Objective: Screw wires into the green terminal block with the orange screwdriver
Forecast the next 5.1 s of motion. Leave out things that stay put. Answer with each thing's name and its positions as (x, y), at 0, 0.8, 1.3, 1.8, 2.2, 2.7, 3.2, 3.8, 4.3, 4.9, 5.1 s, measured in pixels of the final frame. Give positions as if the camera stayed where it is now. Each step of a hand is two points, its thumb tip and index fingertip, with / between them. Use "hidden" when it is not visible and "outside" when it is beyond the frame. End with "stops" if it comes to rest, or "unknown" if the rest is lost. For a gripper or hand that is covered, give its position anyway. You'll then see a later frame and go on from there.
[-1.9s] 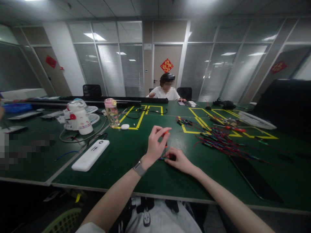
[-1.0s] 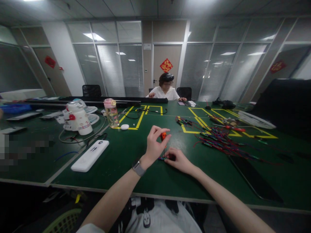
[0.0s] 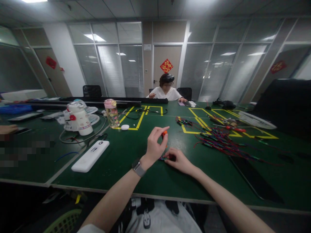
right hand: (166, 161)/(165, 160) (167, 161)/(165, 160) (167, 161)/(164, 160) (167, 161)/(165, 160) (167, 161)/(165, 160) (167, 161)/(165, 160) (166, 161)/(165, 159) (167, 160)/(164, 155) (202, 156)/(204, 147) (230, 164)/(240, 159) (231, 164)/(241, 159)

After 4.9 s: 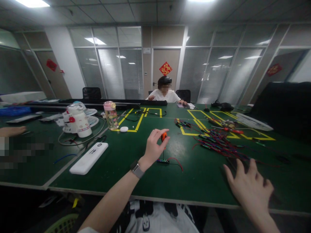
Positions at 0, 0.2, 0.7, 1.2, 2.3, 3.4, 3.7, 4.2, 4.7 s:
right hand: (227, 165)/(237, 160) (229, 165)/(238, 160) (222, 170)/(229, 162) (224, 172)/(230, 165) (196, 176)/(188, 166) (162, 166)/(161, 161) (164, 164)/(164, 162) stops

